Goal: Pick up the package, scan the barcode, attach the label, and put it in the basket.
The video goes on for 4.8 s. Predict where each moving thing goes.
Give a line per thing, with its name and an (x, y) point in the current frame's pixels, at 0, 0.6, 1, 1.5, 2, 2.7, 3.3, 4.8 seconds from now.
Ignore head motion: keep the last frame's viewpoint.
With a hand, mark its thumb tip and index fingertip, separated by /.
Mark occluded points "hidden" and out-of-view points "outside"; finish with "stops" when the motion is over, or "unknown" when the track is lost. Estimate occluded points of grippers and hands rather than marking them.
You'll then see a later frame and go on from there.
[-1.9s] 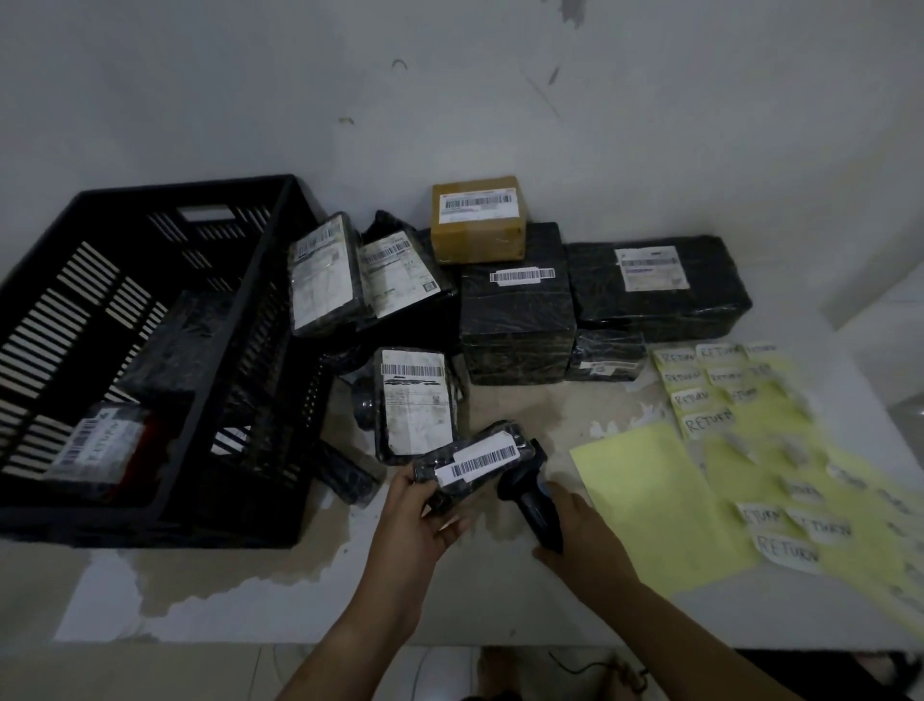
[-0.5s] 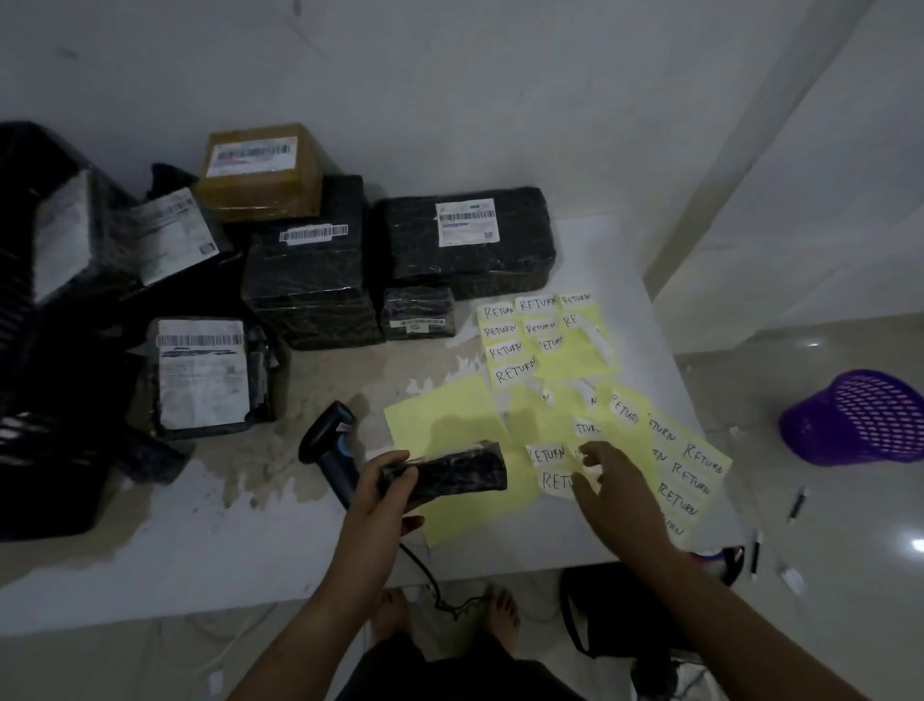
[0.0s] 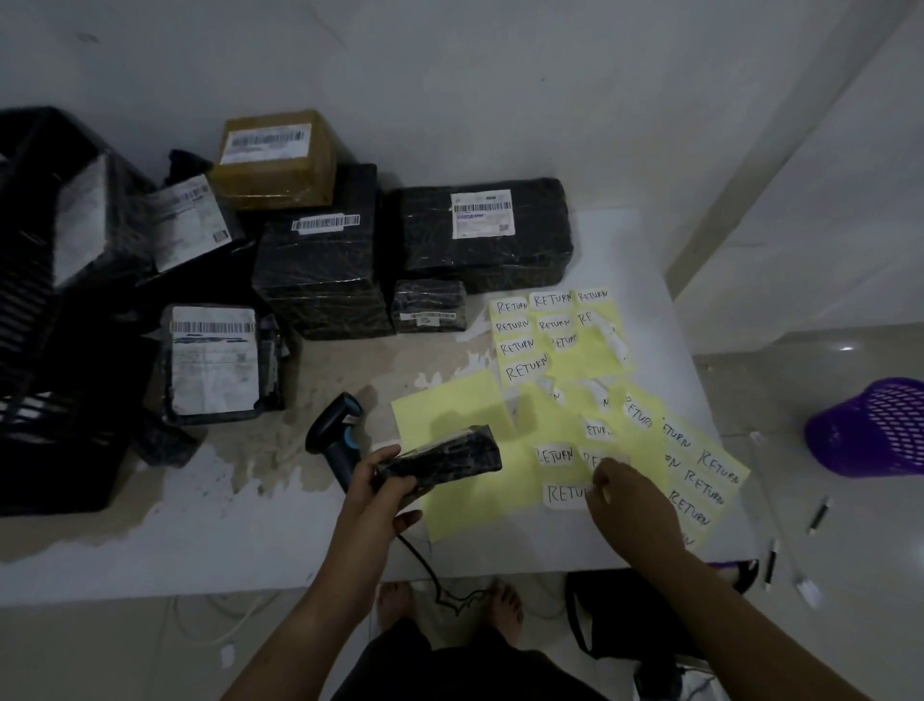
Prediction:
small black wrapped package marked A: (442, 461) (461, 447) (443, 427) (444, 459) (418, 458) (408, 461) (417, 461) (430, 438)
white handwritten RETURN label: (569, 494) (552, 438) (528, 412) (460, 454) (442, 442) (424, 462) (424, 465) (426, 446)
left hand: (401, 469)/(404, 445) (402, 435)/(427, 444) (386, 422)/(412, 423) (413, 407)/(404, 380) (406, 435)/(428, 423) (384, 441)/(419, 430) (401, 493)/(416, 435) (407, 416)/(398, 441)
right hand: (596, 488)/(599, 492) (573, 448)/(581, 453) (559, 412)/(560, 412) (488, 447)/(481, 448) (467, 449)/(459, 453) (449, 435)/(442, 443) (440, 452)/(450, 421) (445, 428)/(448, 412)

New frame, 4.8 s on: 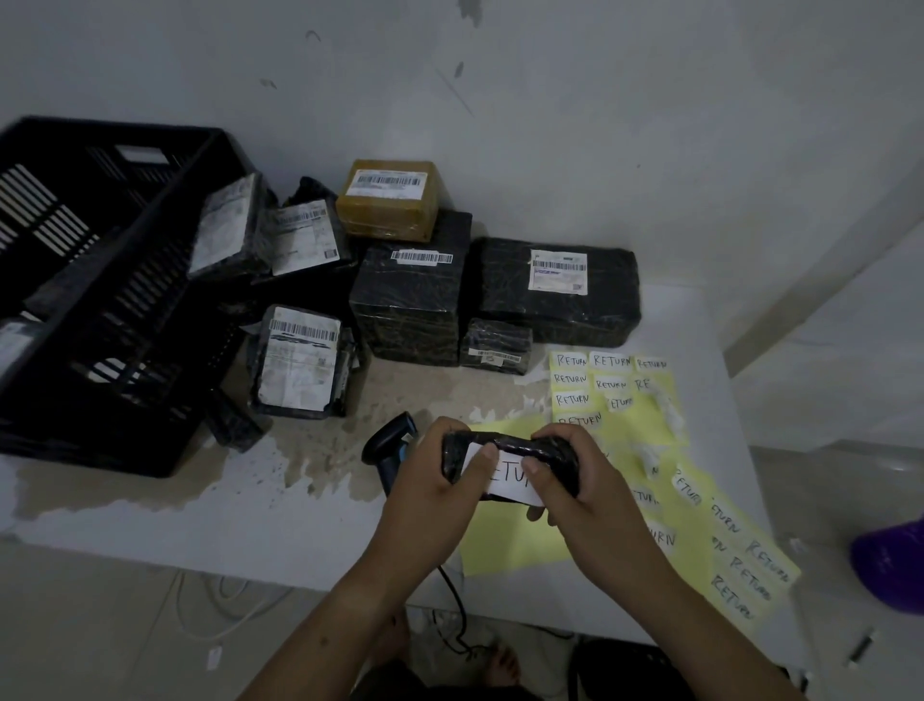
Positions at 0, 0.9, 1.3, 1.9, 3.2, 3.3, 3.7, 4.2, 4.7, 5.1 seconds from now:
small black wrapped package marked A: (510, 465) (473, 447) (359, 385) (152, 294) (111, 364) (82, 357) stops
small black wrapped package with barcode: (231, 421) (231, 421) (231, 421) (231, 421) (231, 421) (231, 421) (231, 421) (231, 421) (222, 412) (179, 424)
white handwritten RETURN label: (502, 473) (469, 448) (363, 386) (161, 292) (110, 365) (79, 358) stops
left hand: (491, 440)/(478, 463) (402, 411)/(421, 429) (201, 347)/(237, 335) outside outside outside (9, 370)/(33, 331) (85, 345)/(80, 282) (66, 343)/(60, 277) (72, 344)/(67, 279)
right hand: (525, 459)/(529, 445) (490, 470)/(487, 412) (358, 384)/(349, 362) (101, 258)/(92, 251) (48, 330)/(48, 328) (11, 319)/(6, 311) (91, 383)/(78, 348) (206, 461)/(220, 430) (230, 437)/(238, 396) (190, 432)/(187, 413)

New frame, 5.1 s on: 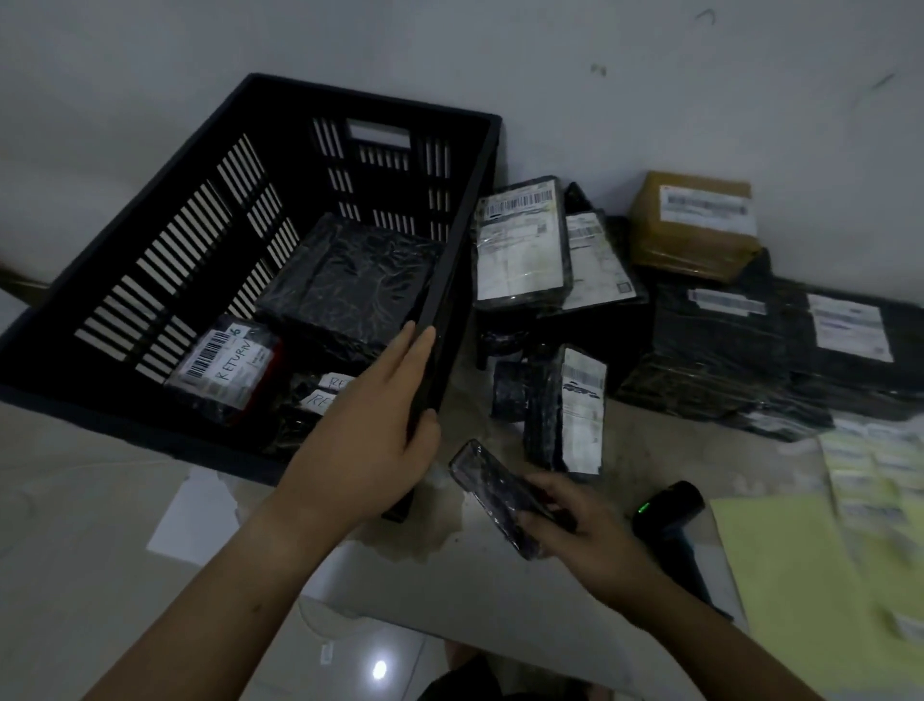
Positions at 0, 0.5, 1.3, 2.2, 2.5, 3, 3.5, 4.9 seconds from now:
small black wrapped package with barcode: (502, 497) (690, 566) (665, 519) (744, 476) hidden hidden hidden (703, 491)
black handheld barcode scanner: (670, 532) (670, 532) (673, 534) outside hidden hidden hidden (666, 541)
left hand: (436, 408)/(433, 323) (630, 530)/(633, 474) (634, 531)/(618, 512) (706, 489)/(680, 444) unknown
right hand: (523, 512)/(513, 486) (715, 552)/(669, 564) (686, 580)/(707, 531) outside unknown

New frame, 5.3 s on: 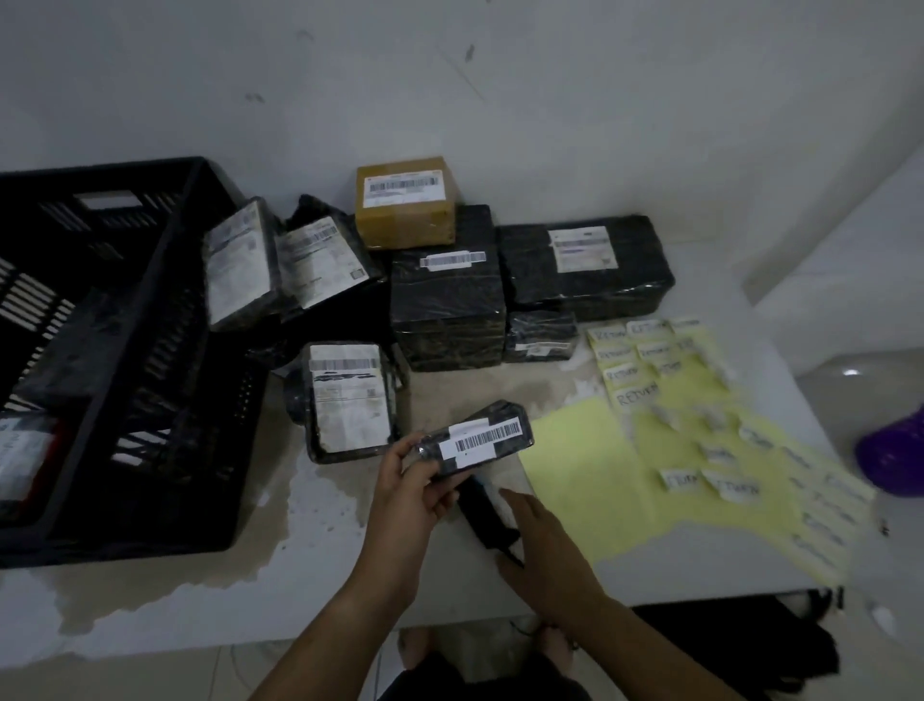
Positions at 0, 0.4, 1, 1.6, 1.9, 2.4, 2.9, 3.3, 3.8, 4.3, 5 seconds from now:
small black wrapped package with barcode: (474, 441) (589, 453) (629, 453) (628, 441) (614, 438) (646, 449) (668, 453) (667, 453) (695, 453) (683, 448) (673, 433)
black handheld barcode scanner: (485, 513) (461, 472) stops
white handwritten RETURN label: (681, 478) (681, 478) (683, 481) (715, 463) (743, 462) (684, 439) (670, 448) (661, 450) (684, 450) (673, 446) (669, 430)
left hand: (435, 459)/(435, 431) (544, 468)/(546, 444) (587, 467)/(584, 442) (569, 436)/(591, 453) (549, 426)/(585, 449) (579, 416)/(610, 425) (634, 423)/(629, 438) (646, 435)/(627, 438) (651, 436)/(646, 439) (666, 434)/(636, 432) (628, 409)/(631, 424)
right hand: (497, 548)/(500, 484) (657, 557)/(663, 507) (699, 480)/(694, 458) (726, 462)/(728, 469) (752, 451)/(744, 467) (686, 427)/(701, 439) (670, 438)/(687, 444) (675, 445)/(688, 434) (710, 436)/(696, 419) (687, 437)/(687, 416) (691, 412)/(677, 420)

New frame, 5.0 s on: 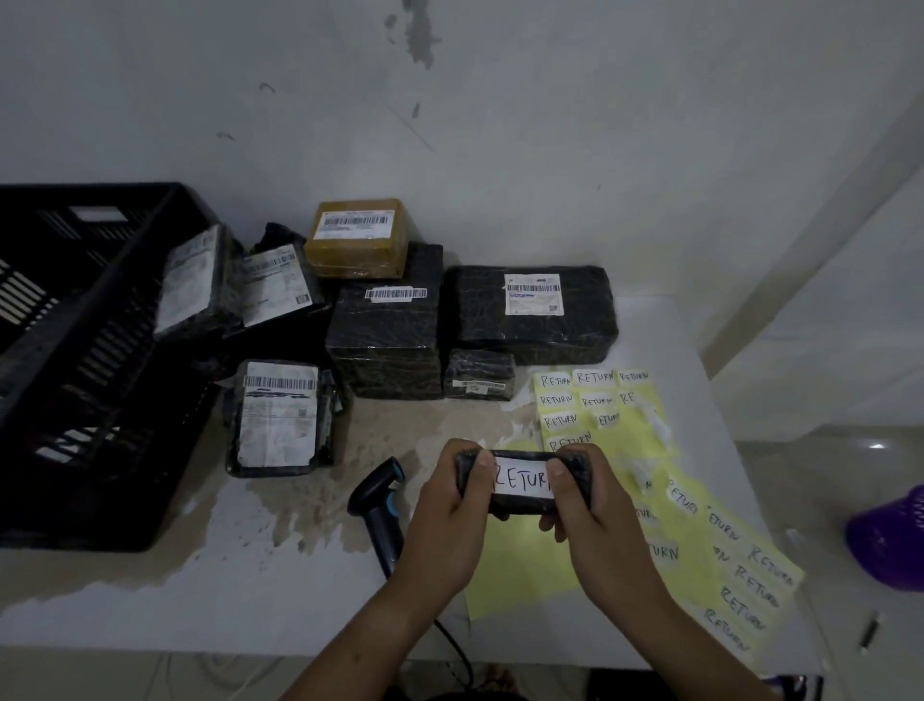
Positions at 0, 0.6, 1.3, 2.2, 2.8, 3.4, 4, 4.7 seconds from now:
small black wrapped package with barcode: (523, 481) (474, 469) (175, 382) (20, 395) (43, 420) (50, 415) stops
flat black package with large white shipping label: (277, 418) (277, 418) (277, 418) (277, 418) (277, 418) (277, 418) (275, 415) (253, 416)
black handheld barcode scanner: (380, 507) (380, 507) (380, 507) (380, 507) (380, 507) (380, 507) (386, 512) (401, 505)
white handwritten RETURN label: (523, 478) (476, 465) (201, 376) (30, 389) (54, 414) stops
left hand: (490, 454)/(498, 469) (438, 449)/(446, 460) outside outside outside outside (221, 435)/(214, 418) (228, 430)/(228, 420)
right hand: (548, 463)/(543, 470) (497, 448)/(490, 451) (225, 371)/(205, 364) (26, 374)/(47, 370) (68, 406)/(67, 400) (48, 424)/(32, 396) (369, 513)/(390, 494) (367, 524)/(400, 497)

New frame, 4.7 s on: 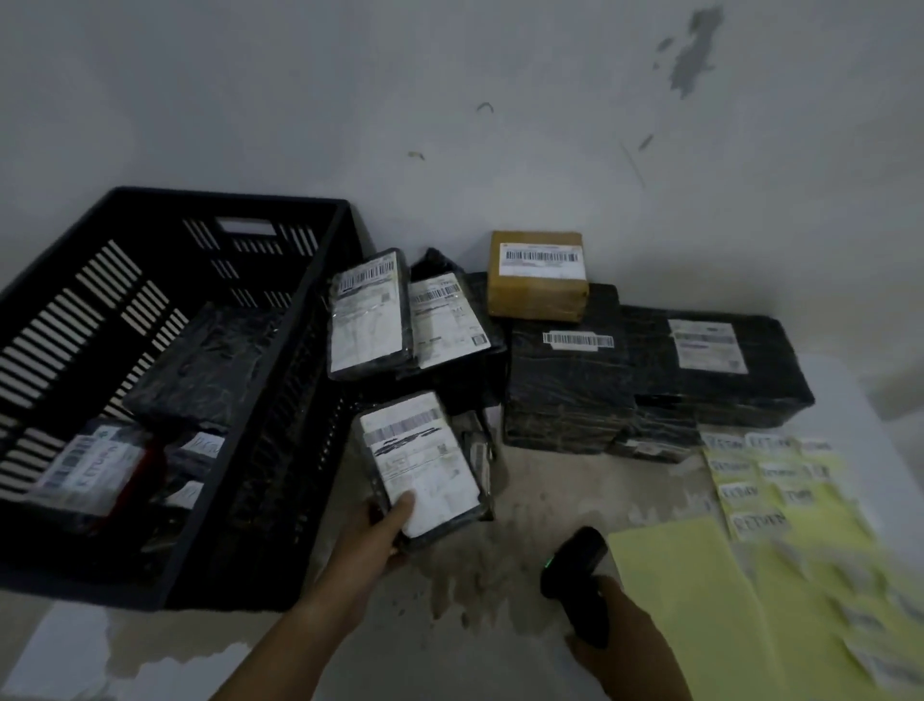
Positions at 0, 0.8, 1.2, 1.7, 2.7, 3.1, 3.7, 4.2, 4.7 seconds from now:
flat black package with large white shipping label: (423, 468) (580, 543) (588, 553) (593, 546) (577, 532) (580, 529) (479, 545) (469, 555) (511, 558)
black handheld barcode scanner: (577, 581) outside outside outside outside outside (616, 553) (556, 558) (572, 579)
left hand: (417, 491)/(415, 478) (600, 605)/(585, 572) (611, 617)/(597, 584) (615, 605)/(607, 570) (593, 580)/(581, 550) (598, 583)/(586, 552) (480, 587)/(472, 561) (459, 589)/(455, 565) (502, 591)/(502, 568)
right hand: (560, 609)/(583, 574) outside outside outside outside outside (613, 605)/(615, 556) (549, 611)/(570, 556) (570, 636)/(594, 563)

